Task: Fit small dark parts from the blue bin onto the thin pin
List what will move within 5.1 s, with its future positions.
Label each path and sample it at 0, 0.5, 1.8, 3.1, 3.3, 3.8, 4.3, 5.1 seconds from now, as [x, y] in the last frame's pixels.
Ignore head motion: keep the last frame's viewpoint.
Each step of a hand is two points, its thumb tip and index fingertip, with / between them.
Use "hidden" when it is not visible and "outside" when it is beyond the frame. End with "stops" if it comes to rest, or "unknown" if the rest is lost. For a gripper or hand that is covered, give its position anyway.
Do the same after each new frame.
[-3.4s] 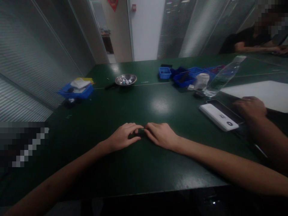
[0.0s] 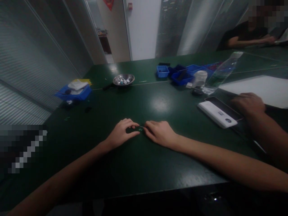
left hand: [138, 133]/[139, 127] [139, 132]/[139, 130] [135, 131]/[137, 129] [87, 109]/[85, 108] [88, 109]/[86, 108] [89, 109]/[86, 108] [89, 109]/[85, 109] [91, 111]/[89, 113]

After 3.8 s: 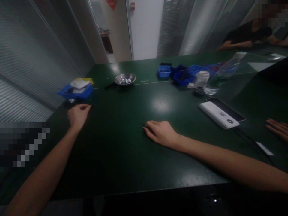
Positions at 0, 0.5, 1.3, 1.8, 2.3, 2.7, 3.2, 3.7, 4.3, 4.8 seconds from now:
small black plastic casing: hidden hidden hidden [91, 108] [91, 107] [92, 106] [127, 120] [135, 127] [138, 128] [137, 128]
left hand: [91, 107]/[89, 107] [91, 108]/[88, 107] [93, 109]/[91, 111] [92, 108]/[89, 107] [92, 109]/[93, 106] [92, 109]/[93, 106] [124, 122]/[129, 119] [135, 129]/[141, 122] [139, 132]/[145, 125] [139, 133]/[143, 120]

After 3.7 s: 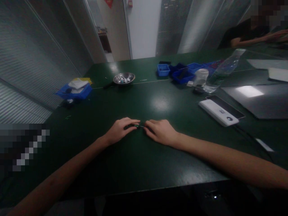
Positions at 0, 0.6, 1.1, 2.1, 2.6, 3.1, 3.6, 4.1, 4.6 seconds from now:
small black plastic casing: [134, 127] [137, 128] [136, 128] [140, 128] [140, 130] [140, 130] [109, 110] [85, 108] [87, 107]
left hand: [134, 129]/[140, 121] [139, 131]/[144, 124] [139, 132]/[143, 119] [138, 131]/[141, 118] [139, 135]/[145, 131] [137, 133]/[141, 129] [109, 113]/[110, 109] [90, 109]/[85, 108] [82, 110]/[82, 105]

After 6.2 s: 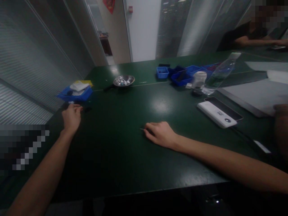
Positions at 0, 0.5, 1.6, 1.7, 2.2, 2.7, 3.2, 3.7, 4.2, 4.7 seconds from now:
left hand: [81, 107]/[80, 105] [89, 108]/[86, 108] unknown

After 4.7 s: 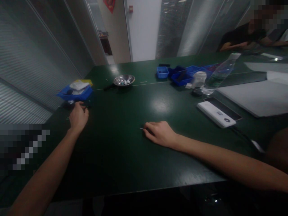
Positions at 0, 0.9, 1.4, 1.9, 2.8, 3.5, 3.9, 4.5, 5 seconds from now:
small black plastic casing: [87, 107] [88, 107] [88, 107] [88, 108] [113, 110] [133, 126] stops
left hand: [87, 109]/[85, 105] [87, 110]/[86, 106] [87, 110]/[86, 105] [88, 110]/[87, 107] [114, 113]/[116, 108] [132, 129]/[138, 122] [134, 130]/[138, 124] [134, 129]/[137, 127] [134, 131]/[137, 129]

